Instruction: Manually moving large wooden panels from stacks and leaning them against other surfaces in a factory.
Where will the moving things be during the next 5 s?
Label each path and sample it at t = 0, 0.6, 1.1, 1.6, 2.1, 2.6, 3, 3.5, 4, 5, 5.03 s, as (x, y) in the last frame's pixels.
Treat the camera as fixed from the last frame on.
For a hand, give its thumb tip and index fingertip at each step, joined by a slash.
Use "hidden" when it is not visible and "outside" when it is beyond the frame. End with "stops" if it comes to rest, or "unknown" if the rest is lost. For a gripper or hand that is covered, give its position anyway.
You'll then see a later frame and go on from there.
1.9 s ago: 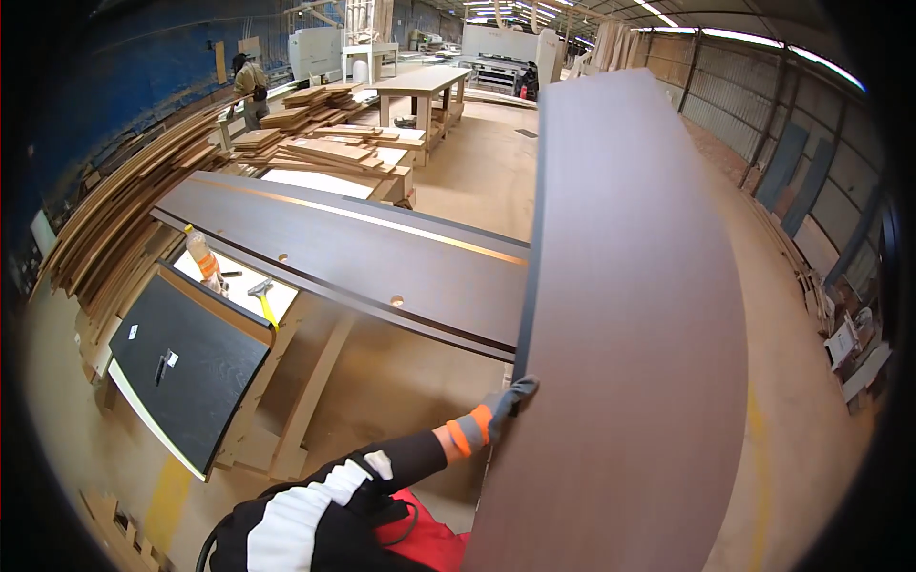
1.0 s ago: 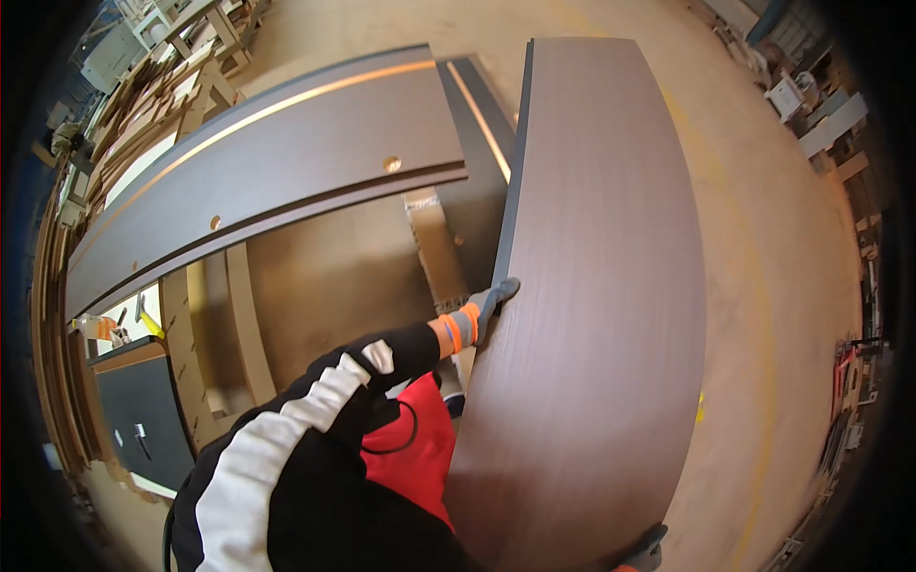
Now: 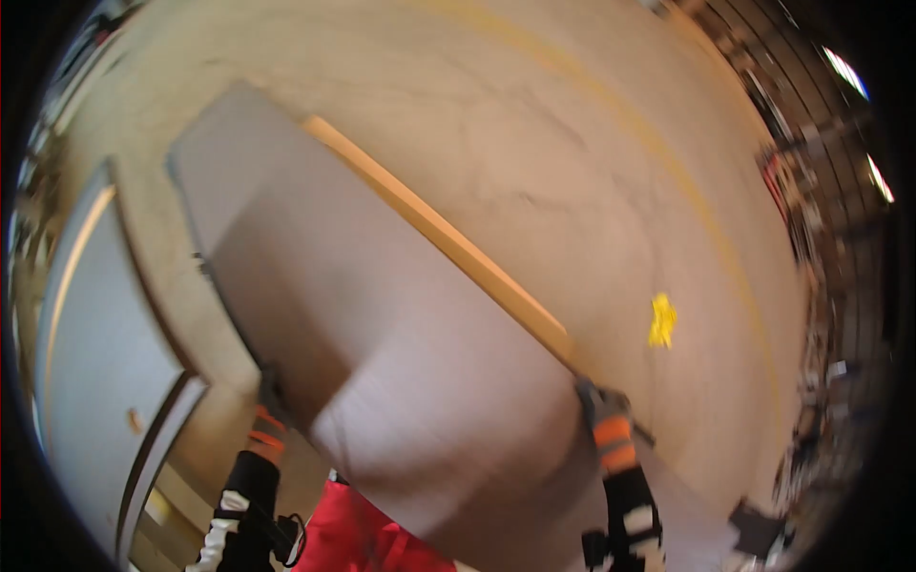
plain brown panel with black edge strip: (422, 372) (442, 392) (374, 317) (363, 315) (375, 326) (383, 324) (103, 200) stops
brown panel with gold stripe and hinge holes: (100, 365) (100, 365) (100, 365) (100, 365) (100, 365) (100, 365) (100, 365) (100, 365) (114, 458) (120, 471) (121, 472)
left hand: (272, 367)/(290, 360) (241, 321)/(254, 324) (257, 308)/(273, 310) (261, 305)/(277, 313) (273, 327)/(270, 328) (259, 457)/(260, 445) (342, 534)/(334, 517) outside/(228, 565) (142, 535)/(156, 531) (129, 544)/(144, 537) (127, 542)/(143, 536)
right hand: (586, 397)/(590, 392) (478, 312)/(486, 322) (477, 297)/(478, 298) (480, 288)/(485, 292) (422, 434)/(409, 434) (419, 423)/(409, 419) (420, 438)/(417, 433) (258, 510)/(266, 497) (56, 344)/(49, 319) (63, 352)/(67, 330) (63, 352)/(68, 331)

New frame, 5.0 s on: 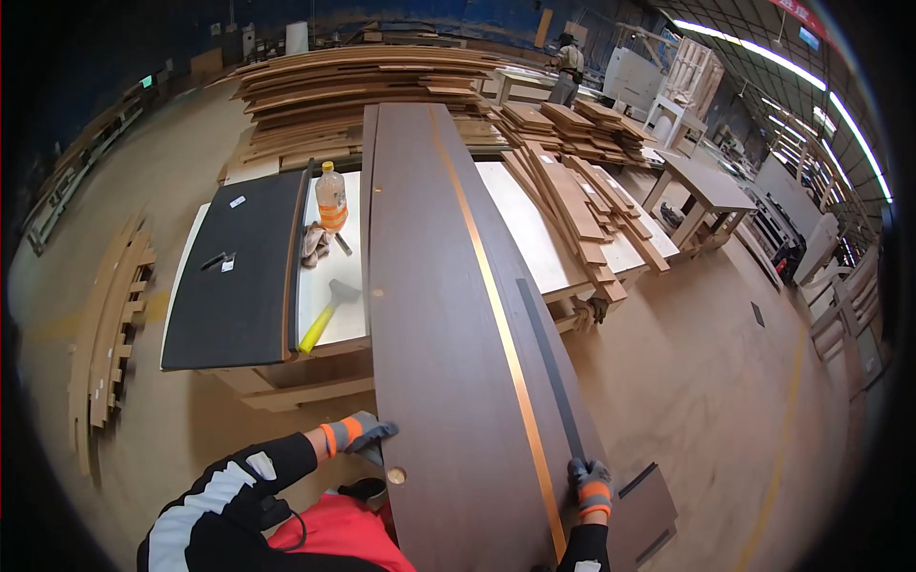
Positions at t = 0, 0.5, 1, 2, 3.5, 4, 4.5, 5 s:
brown panel with gold stripe and hinge holes: (451, 315) (451, 338) (458, 400) (439, 303) (431, 447) (427, 510) (399, 429) (378, 488)
left hand: (400, 440)/(396, 441) (397, 506)/(394, 525) (375, 394)/(387, 414) (389, 400)/(390, 418) (340, 428)/(365, 457) (341, 424)/(361, 445) (315, 432)/(336, 453) (291, 437)/(314, 461)
right hand: (576, 462)/(585, 469) (598, 520)/(600, 535) outside (555, 407)/(572, 411) (529, 540)/(530, 541) outside outside outside

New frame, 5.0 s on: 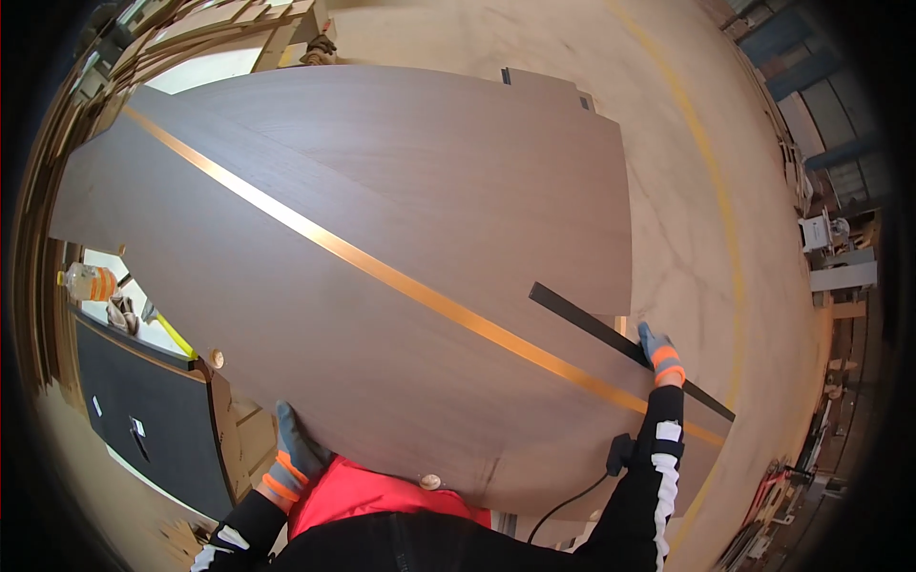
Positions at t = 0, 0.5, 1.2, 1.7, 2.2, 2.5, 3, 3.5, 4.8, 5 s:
brown panel with gold stripe and hinge holes: (365, 322) (319, 303) (282, 273) (282, 265) (284, 247) (283, 259) (365, 290) (567, 418) (621, 441) (606, 419)
left hand: (280, 403)/(319, 386) (289, 405)/(327, 392) (304, 416)/(334, 409) (297, 412)/(335, 404) (233, 343)/(257, 328) (233, 355)/(257, 341) (255, 370)/(282, 357) (404, 401)/(445, 380) (572, 402)/(567, 413) (554, 381)/(553, 393)
right hand: (641, 322)/(645, 343) (596, 314)/(599, 318) (554, 305)/(561, 301) (532, 289)/(544, 291) (540, 292)/(553, 294) (557, 313)/(564, 337) (629, 373)/(616, 390) (694, 507)/(684, 500) outside (599, 563)/(615, 553)

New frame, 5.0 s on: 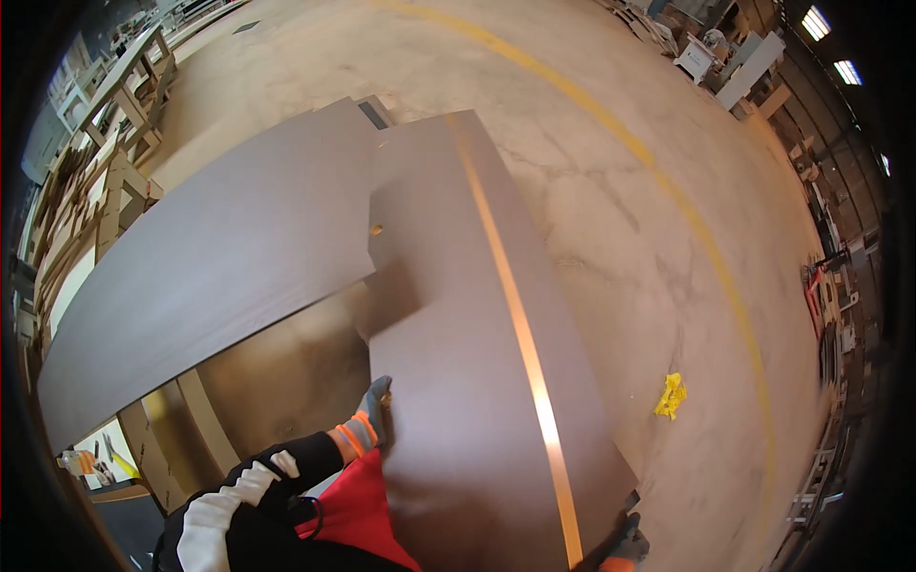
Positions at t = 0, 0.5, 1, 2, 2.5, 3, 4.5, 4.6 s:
brown panel with gold stripe and hinge holes: (487, 386) (451, 355) (423, 394) (249, 151) stops
plain brown panel with black edge strip: (222, 250) (222, 250) (222, 250) (222, 250) (222, 250) (222, 250) (119, 347) (119, 348)
left hand: (390, 378)/(405, 390) (344, 334)/(366, 338) (329, 323)/(340, 327) (318, 321)/(317, 326) (328, 418)/(328, 417) (296, 494)/(297, 485) (152, 413)/(152, 402) (149, 410)/(151, 400)
right hand: (621, 536)/(635, 516) (600, 425)/(601, 425) (534, 359)/(537, 377) (552, 322)/(554, 316) (426, 431)/(427, 428) outside/(254, 555) (168, 211)/(191, 205) (169, 210)/(192, 203)

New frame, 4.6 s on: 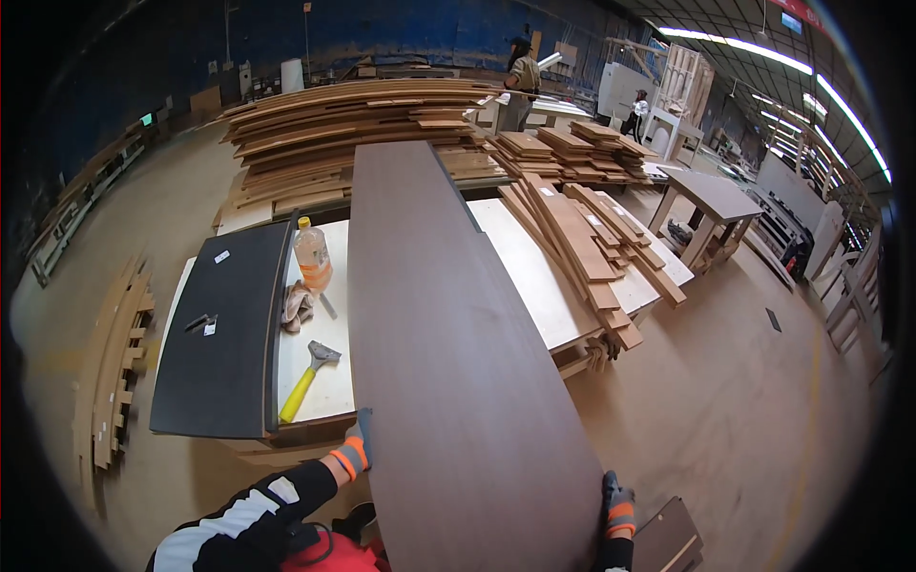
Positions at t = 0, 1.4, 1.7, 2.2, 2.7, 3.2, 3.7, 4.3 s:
plain brown panel with black edge strip: (458, 365) (448, 360) (450, 370) (450, 408) (446, 446) (465, 525) outside outside
left hand: (378, 428)/(392, 423) (360, 393)/(391, 406) (364, 416)/(396, 429) (355, 431)/(381, 452) (335, 431)/(365, 451) (329, 476)/(366, 496) (398, 552)/outside outside
right hand: (610, 476)/(613, 493) (562, 381)/(567, 404) (570, 406)/(573, 428) (575, 487)/(573, 506) (574, 518)/(570, 538) outside unknown

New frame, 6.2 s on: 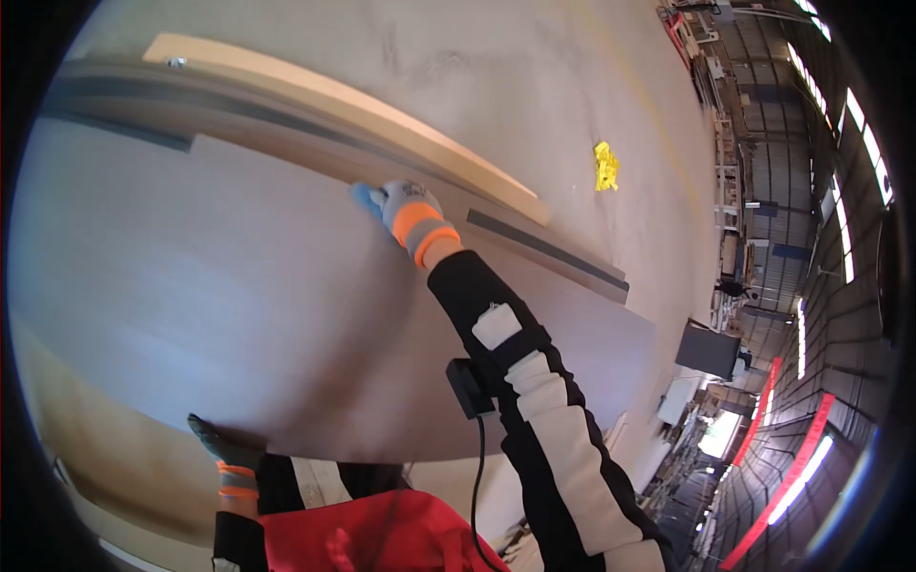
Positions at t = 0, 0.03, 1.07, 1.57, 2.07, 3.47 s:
plain brown panel with black edge strip: (315, 307) (315, 306) (209, 290) (186, 288) (237, 267) (265, 250)
left hand: (192, 425)/(215, 396) (191, 420)/(217, 390) (117, 400)/(139, 398) (72, 363)/(95, 349) (73, 343)/(94, 332) (65, 293)/(83, 300)
right hand: (363, 192)/(390, 209) (359, 189)/(386, 207) (343, 408)/(311, 431) (318, 432)/(332, 413) (361, 406)/(339, 398) (364, 388)/(333, 377)

